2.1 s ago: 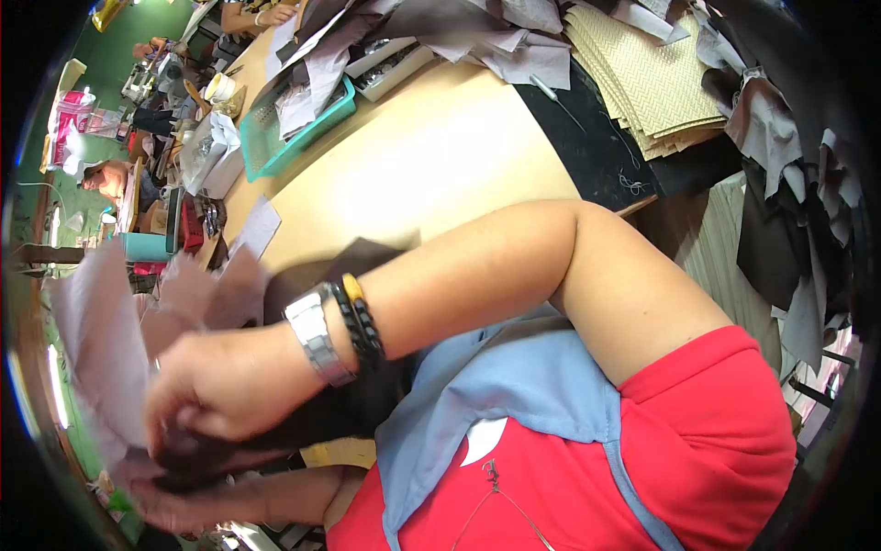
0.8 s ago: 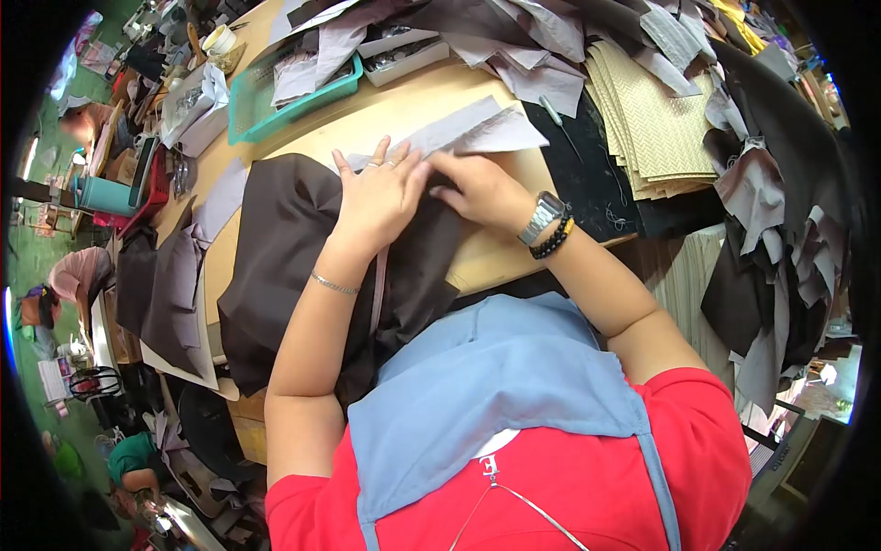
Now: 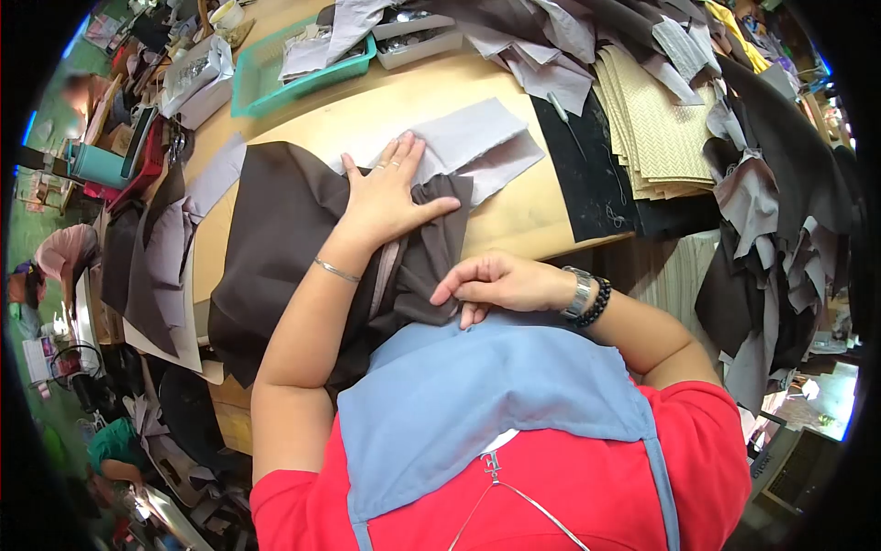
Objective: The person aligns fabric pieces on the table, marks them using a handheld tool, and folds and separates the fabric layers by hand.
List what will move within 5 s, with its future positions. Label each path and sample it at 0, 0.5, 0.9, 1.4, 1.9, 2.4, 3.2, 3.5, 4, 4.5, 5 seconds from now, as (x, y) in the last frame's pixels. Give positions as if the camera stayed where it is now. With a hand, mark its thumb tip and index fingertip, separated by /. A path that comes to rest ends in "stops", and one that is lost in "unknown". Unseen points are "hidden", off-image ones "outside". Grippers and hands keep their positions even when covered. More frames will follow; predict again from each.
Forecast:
dark brown garment piece with lavender panels: (358, 248) (359, 247) (360, 248) (357, 239) (341, 241) stops
awl with grey-green handle: (560, 110) (560, 110) (560, 110) (560, 110) (559, 95) (463, 167) (454, 177) (466, 157) (498, 130) (499, 130) (516, 114)
left hand: (451, 202)/(413, 141) (443, 203)/(414, 145) (443, 199)/(414, 142) (437, 212)/(420, 146) (429, 216)/(421, 146) unknown
right hand: (455, 282)/(434, 280) (450, 199)/(463, 185) (454, 238)/(460, 221) (501, 155)/(511, 131) (531, 120)/(533, 108) (441, 182)/(438, 172) (434, 190)/(434, 180) (445, 168)/(448, 157) (477, 137)/(482, 128) (476, 137)/(481, 128) (496, 118)/(502, 112)

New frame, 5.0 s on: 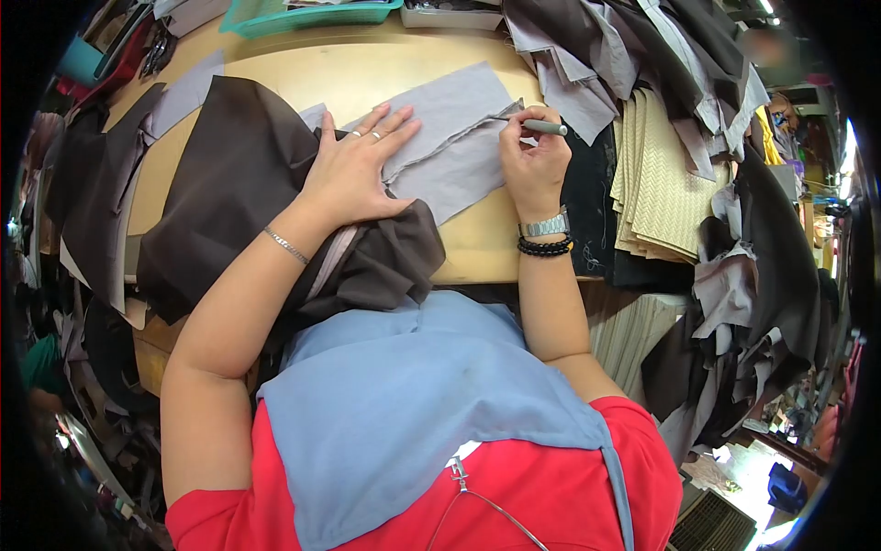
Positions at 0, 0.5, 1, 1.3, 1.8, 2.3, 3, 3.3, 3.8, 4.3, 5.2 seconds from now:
dark brown garment piece with lavender panels: (300, 209) (300, 209) (301, 208) (317, 199) (325, 196) (316, 200) (319, 199) (321, 199) (322, 203) (322, 197) (310, 201)
awl with grey-green handle: (531, 124) (547, 117) (584, 117) (581, 127) (575, 146) stops
left hand: (404, 201)/(415, 124) (406, 203)/(415, 124) (400, 200)/(414, 124) (428, 158)/(420, 121) (458, 112)/(486, 98) (456, 120)/(493, 113) (455, 118)/(487, 113) (454, 120)/(483, 116) (493, 150)/(495, 107) (489, 155)/(496, 107) (441, 194)/(428, 152)
right hand: (508, 121)/(518, 117) (524, 113)/(534, 111) (563, 105)/(572, 107) (591, 154)/(598, 138) (505, 145)/(510, 124) (507, 144)/(507, 123) (507, 142)/(505, 120) (506, 141)/(507, 118) (505, 137)/(524, 111) (510, 138)/(511, 111) (495, 147)/(482, 126)

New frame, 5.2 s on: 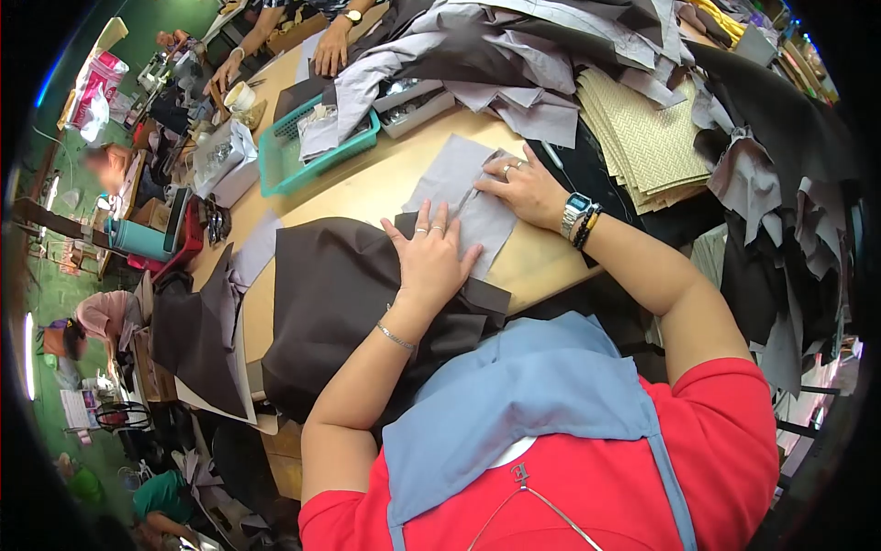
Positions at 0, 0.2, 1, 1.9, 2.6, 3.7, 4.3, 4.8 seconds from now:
dark brown garment piece with lavender panels: (385, 292) (383, 294) (383, 299) (380, 298) (369, 291) (384, 295) (378, 295) (389, 311)
left hand: (476, 247)/(453, 222) (474, 251)/(451, 225) (454, 269)/(436, 252) (445, 278)/(434, 251) (444, 275)/(438, 244) (467, 259)/(445, 225) (452, 271)/(429, 244) (415, 222)/(409, 218)
right hand: (500, 193)/(482, 183) (501, 194)/(477, 187) (490, 220)/(459, 215) (481, 232)/(462, 210) (484, 198)/(488, 162) (482, 214)/(481, 175) (481, 223)/(477, 184) (509, 201)/(511, 159)

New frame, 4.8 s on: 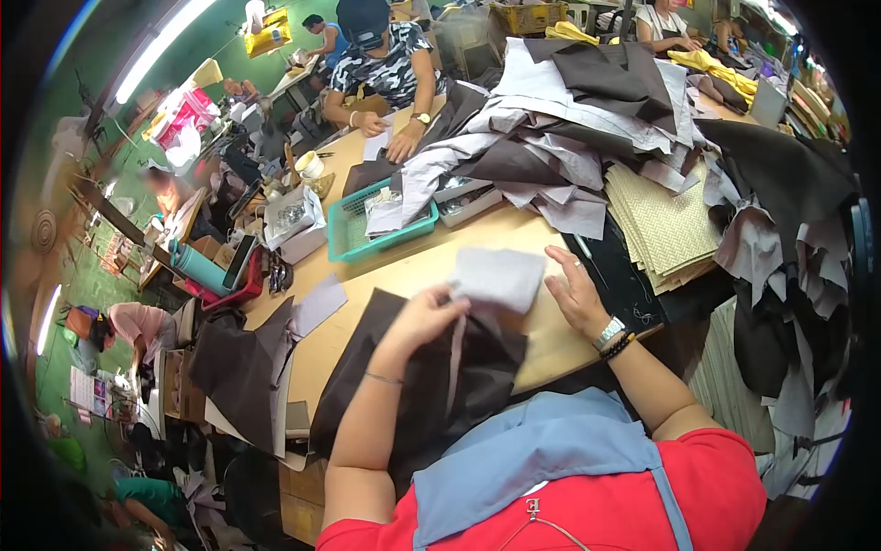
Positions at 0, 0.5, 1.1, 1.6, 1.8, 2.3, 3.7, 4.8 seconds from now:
dark brown garment piece with lavender panels: (434, 372) (392, 307) (412, 325) (410, 337) (415, 340) (427, 345) (420, 344) (436, 339)
left hand: (464, 299)/(459, 296) (194, 317)/(210, 295) (459, 357)/(451, 345) (485, 342)/(476, 329) (483, 297)/(464, 285) (474, 294)/(479, 293) (458, 280)/(466, 276) (433, 272)/(497, 266)
right hand: (543, 286)/(546, 250) (491, 301)/(469, 278) (512, 302)/(514, 288) (489, 348)/(498, 337) (486, 370)/(491, 348) (514, 302)/(515, 300) (486, 301)/(486, 297) (507, 265)/(508, 250)

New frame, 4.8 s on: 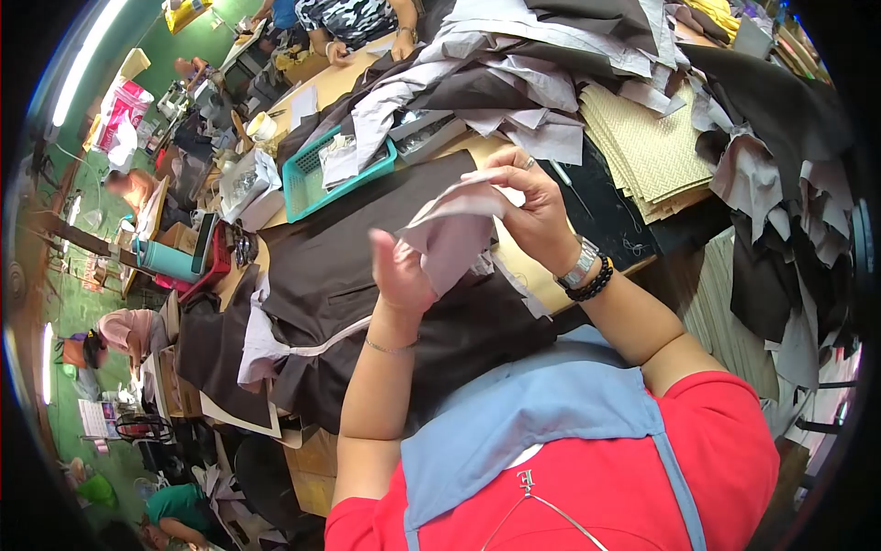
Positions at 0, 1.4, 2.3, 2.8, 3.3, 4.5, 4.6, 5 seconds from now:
dark brown garment piece with lavender panels: (399, 296) (397, 289) (400, 292) (400, 296) (390, 291) (265, 376) (244, 433) (411, 280)
left hand: (381, 219)/(459, 203) (462, 212)/(474, 212) (471, 225)/(467, 221) (421, 214)/(421, 208) (459, 266)/(456, 205) (215, 383)/(215, 377) (212, 403)/(212, 399) (344, 212)/(355, 210)
right hand: (473, 200)/(473, 183) (486, 206)/(488, 194) (486, 220)/(483, 213) (504, 196)/(501, 186) (498, 229)/(484, 211) (182, 307)/(170, 316) (186, 364)/(178, 372) (446, 168)/(425, 180)

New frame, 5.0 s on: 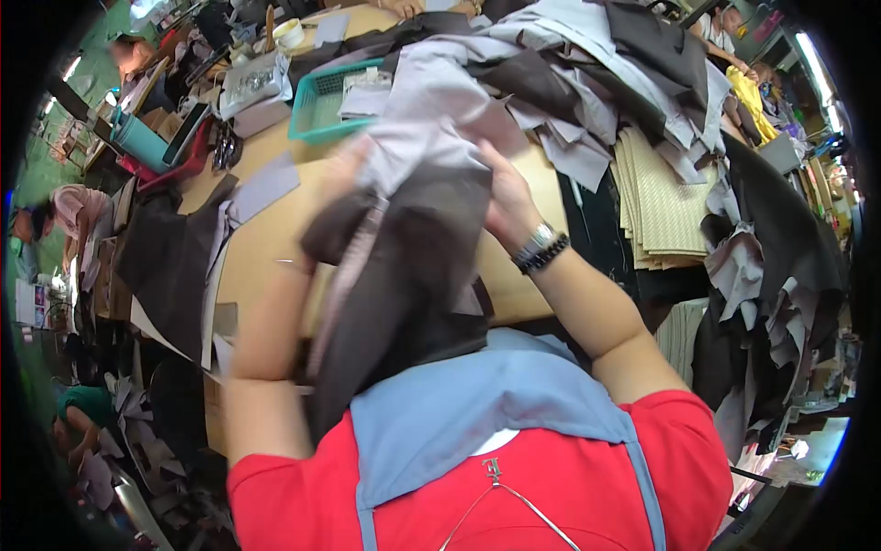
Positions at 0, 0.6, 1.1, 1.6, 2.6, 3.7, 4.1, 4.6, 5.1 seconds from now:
dark brown garment piece with lavender panels: (406, 241) (436, 269) (445, 267) (447, 264) (461, 272) (457, 268) (454, 277) hidden hidden
awl with grey-green handle: (577, 197) (577, 197) (577, 197) (577, 197) (577, 197) (576, 199) (576, 200) (508, 224) (505, 224)
left hand: (363, 147)/(371, 149) (417, 194)/(406, 197) (440, 238)/(437, 206) (442, 214)/(432, 177) (470, 248)/(444, 205) (470, 254)/(451, 202) (471, 257)/(450, 202) unknown
right hand: (483, 145)/(457, 148) (460, 249)/(460, 220) (493, 191)/(484, 186) (494, 187)/(514, 145) (486, 270)/(485, 263) (519, 139)/(517, 130) (576, 212)/(585, 216) (492, 230)/(491, 224) (488, 228)/(484, 221)

